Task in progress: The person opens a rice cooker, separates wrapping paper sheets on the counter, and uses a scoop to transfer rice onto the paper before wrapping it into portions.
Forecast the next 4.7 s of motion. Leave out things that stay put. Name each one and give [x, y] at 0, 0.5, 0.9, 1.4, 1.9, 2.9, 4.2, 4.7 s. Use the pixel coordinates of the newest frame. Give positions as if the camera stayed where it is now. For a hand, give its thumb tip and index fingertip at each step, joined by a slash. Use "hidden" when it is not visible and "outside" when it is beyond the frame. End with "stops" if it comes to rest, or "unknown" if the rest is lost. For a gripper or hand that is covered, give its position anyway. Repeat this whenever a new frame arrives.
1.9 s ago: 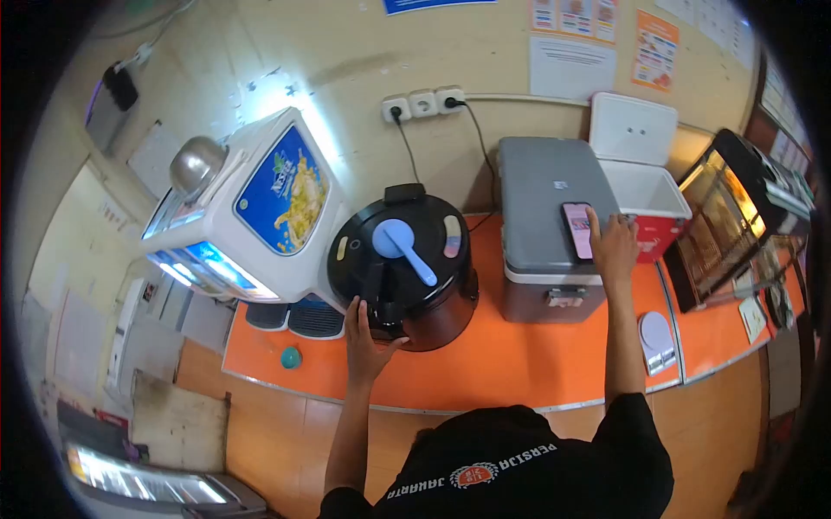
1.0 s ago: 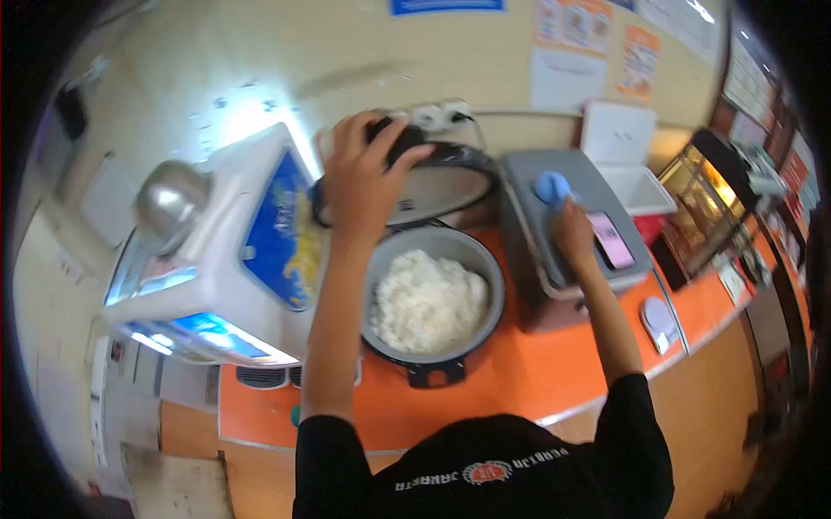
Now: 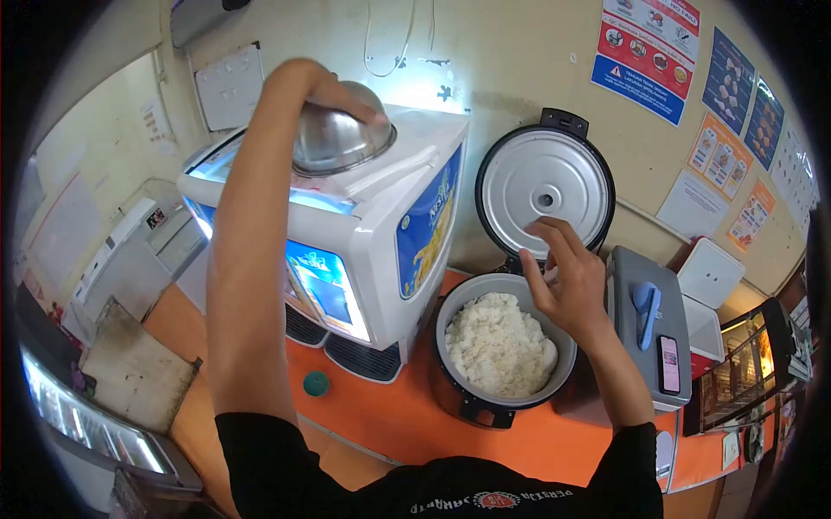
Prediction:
steel bowl: [340, 130] [257, 72] [222, 99] [225, 102] [312, 129] [344, 139] stops
stack of white wrapping paper: [396, 162] [396, 162] [351, 149] [358, 77] [566, 101] [644, 396] [544, 452] [551, 464]
loose white wrapping paper: hidden hidden hidden hidden hidden [400, 93] [540, 468] [540, 472]
left hand: [377, 128]/[345, 88] [198, 63]/[238, 56] [156, 95]/[202, 75] [215, 93]/[221, 61] [324, 132]/[319, 86] [403, 77]/[393, 78] [525, 459]/[526, 454] [530, 460]/[530, 454]
right hand: [527, 256]/[534, 233] [474, 199]/[485, 173] [399, 142]/[436, 143] [413, 50]/[422, 59] [623, 165]/[598, 153] [651, 436]/[647, 412] [547, 484]/[539, 483] [577, 495]/[564, 487]

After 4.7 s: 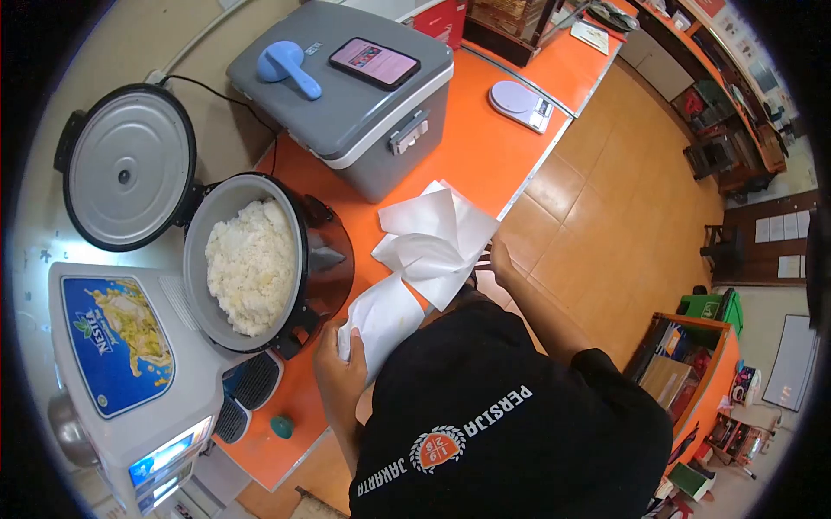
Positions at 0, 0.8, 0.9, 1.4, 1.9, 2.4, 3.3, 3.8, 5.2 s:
stack of white wrapping paper: [438, 239] [418, 219] [420, 214] [420, 246] [411, 238] [413, 239] [433, 235] [423, 236] [413, 253]
loose white wrapping paper: [382, 319] [332, 284] [324, 287] [328, 295] [329, 296] [323, 263] [381, 238] [351, 218] [412, 241]
left hand: [353, 332]/[348, 325] [311, 307]/[305, 299] [302, 305]/[294, 299] [300, 307]/[291, 307] [299, 307]/[291, 305] [309, 294]/[299, 295] [360, 248]/[354, 238] [337, 258]/[332, 257] [398, 301]/[381, 296]
right hand: [493, 228]/[477, 234] [467, 215]/[450, 199] [453, 208]/[446, 201] [429, 208]/[426, 184] [405, 239]/[416, 209] [437, 293]/[430, 288] [423, 279]/[410, 253] [414, 274]/[402, 253] [454, 199]/[451, 176]

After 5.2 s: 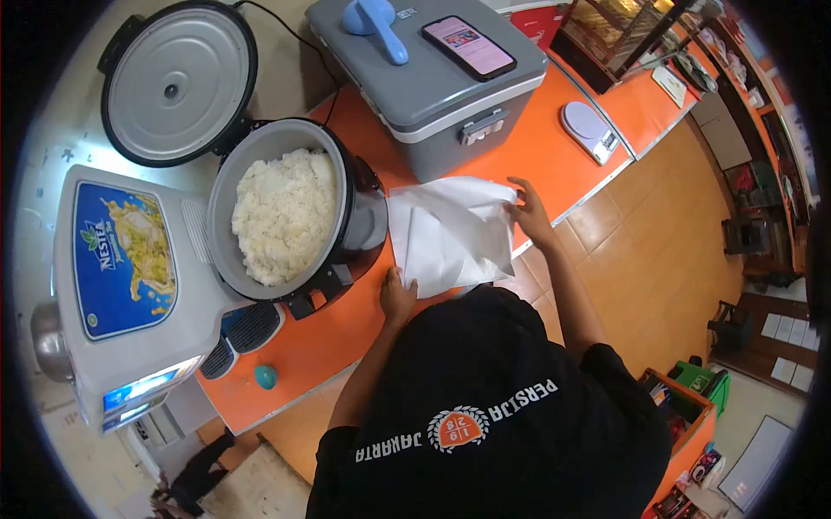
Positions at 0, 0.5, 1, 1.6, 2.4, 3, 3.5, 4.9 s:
stack of white wrapping paper: [448, 244] [422, 239] [428, 236] [418, 239] [451, 240] [460, 237] [455, 234] [435, 216]
loose white wrapping paper: [452, 234] [490, 228] [506, 217] [483, 234] [455, 244] hidden hidden hidden
left hand: [420, 287]/[403, 277] [431, 295]/[405, 265] [419, 295]/[403, 266] [405, 260]/[401, 258] [410, 257]/[399, 245] [413, 235]/[403, 226] [433, 255]/[409, 241] [418, 243]/[417, 231]
right hand: [506, 205]/[509, 181] [536, 193]/[527, 172] [539, 203]/[533, 189] [519, 211]/[515, 199] [492, 227]/[476, 186] [501, 224]/[511, 189] [478, 232]/[502, 207] [482, 212]/[480, 201]

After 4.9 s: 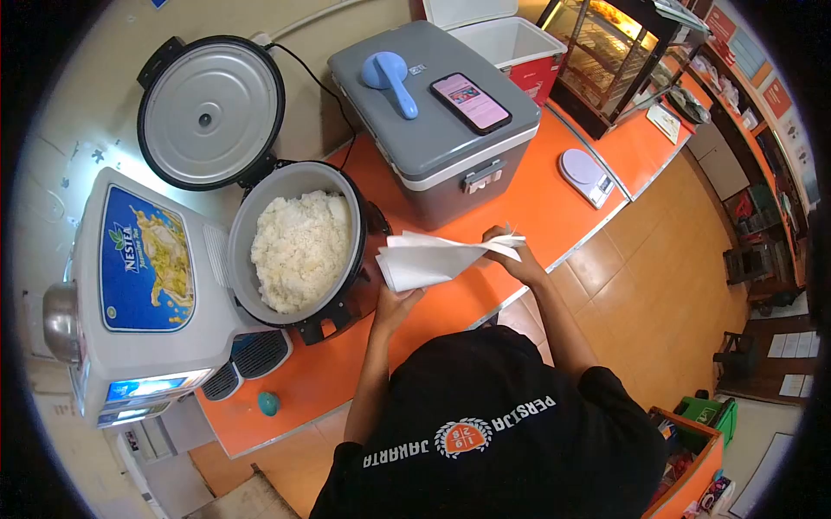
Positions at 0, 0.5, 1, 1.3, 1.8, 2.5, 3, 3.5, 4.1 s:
stack of white wrapping paper: [439, 258] [446, 255] [450, 262] [442, 262] [456, 268] [481, 285] [475, 297] [453, 302] [405, 333]
left hand: [423, 281]/[423, 270] [418, 268]/[413, 261] [415, 263]/[418, 255] [416, 258]/[412, 249] [397, 312]/[391, 302] [352, 309]/[345, 303] [352, 299]/[323, 298] [367, 306]/[356, 308] [376, 348]/[381, 351]
right hand: [482, 254]/[480, 244] [475, 247]/[474, 241] [478, 256]/[474, 244] [475, 251]/[470, 241] [491, 251]/[485, 241] [491, 240]/[488, 228] [487, 248]/[481, 231] [482, 281]/[480, 279] [431, 305]/[437, 302]

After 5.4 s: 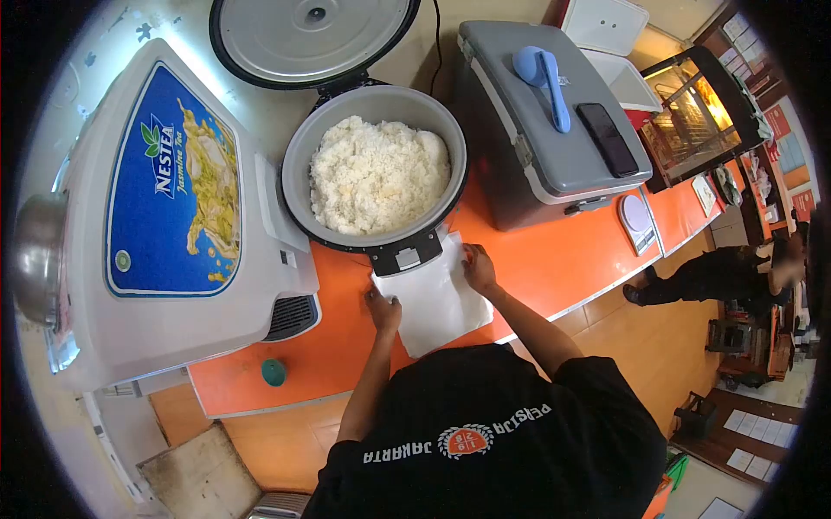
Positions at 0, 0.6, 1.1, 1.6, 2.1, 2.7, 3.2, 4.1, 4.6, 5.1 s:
stack of white wrapping paper: [435, 301] [433, 300] [431, 301] [423, 307] [433, 300] [441, 294] [444, 294] [441, 294] [456, 288] [437, 300]
left hand: [393, 296]/[369, 280] [392, 304]/[384, 304] [387, 310]/[384, 309] [360, 316]/[362, 309] [368, 322]/[369, 311] [364, 338]/[367, 327] [328, 364]/[328, 348] [322, 356]/[329, 350] [377, 320]/[374, 314] [398, 320]/[391, 305]
right hand: [464, 262]/[467, 243] [469, 263]/[467, 258] [475, 259]/[475, 257] [474, 259]/[473, 257] [434, 295]/[443, 275] [424, 307]/[440, 304] [427, 294]/[433, 292] [416, 320]/[413, 313] [440, 286]/[428, 292] [452, 288]/[446, 288]

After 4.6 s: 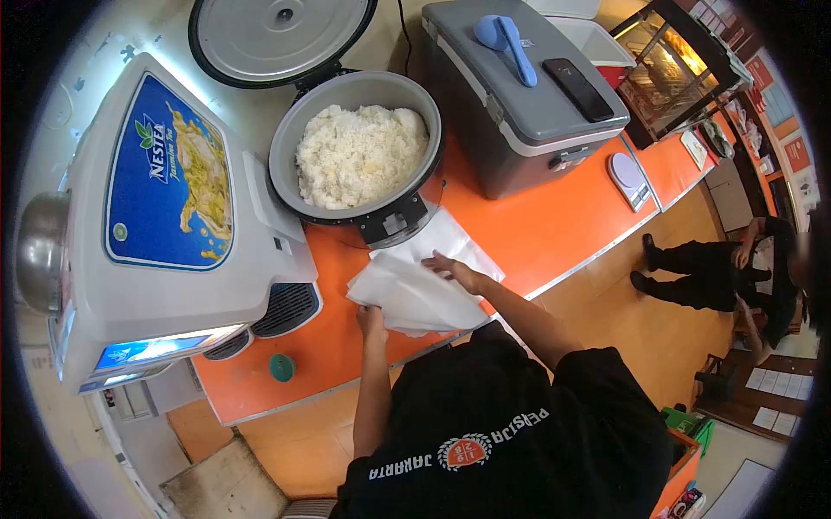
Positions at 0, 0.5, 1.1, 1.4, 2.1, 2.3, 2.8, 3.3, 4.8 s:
stack of white wrapping paper: [451, 256] [435, 272] [435, 276] [432, 275] [429, 276] [431, 273] [434, 270] [426, 270] [442, 265]
left hand: [377, 298]/[374, 294] [397, 296]/[390, 283] [407, 308]/[394, 285] [401, 294]/[392, 282] [407, 299]/[392, 284] [409, 300]/[386, 278] [409, 304]/[386, 282] [403, 291]/[379, 271] [419, 268]/[394, 248]
right hand: [434, 255]/[424, 264] [448, 257]/[442, 259] [454, 257]/[464, 250] [454, 245]/[466, 239] [475, 256]/[475, 256] [477, 254]/[475, 254] [479, 258]/[482, 257] [467, 262]/[472, 249] [523, 39]/[538, 22]

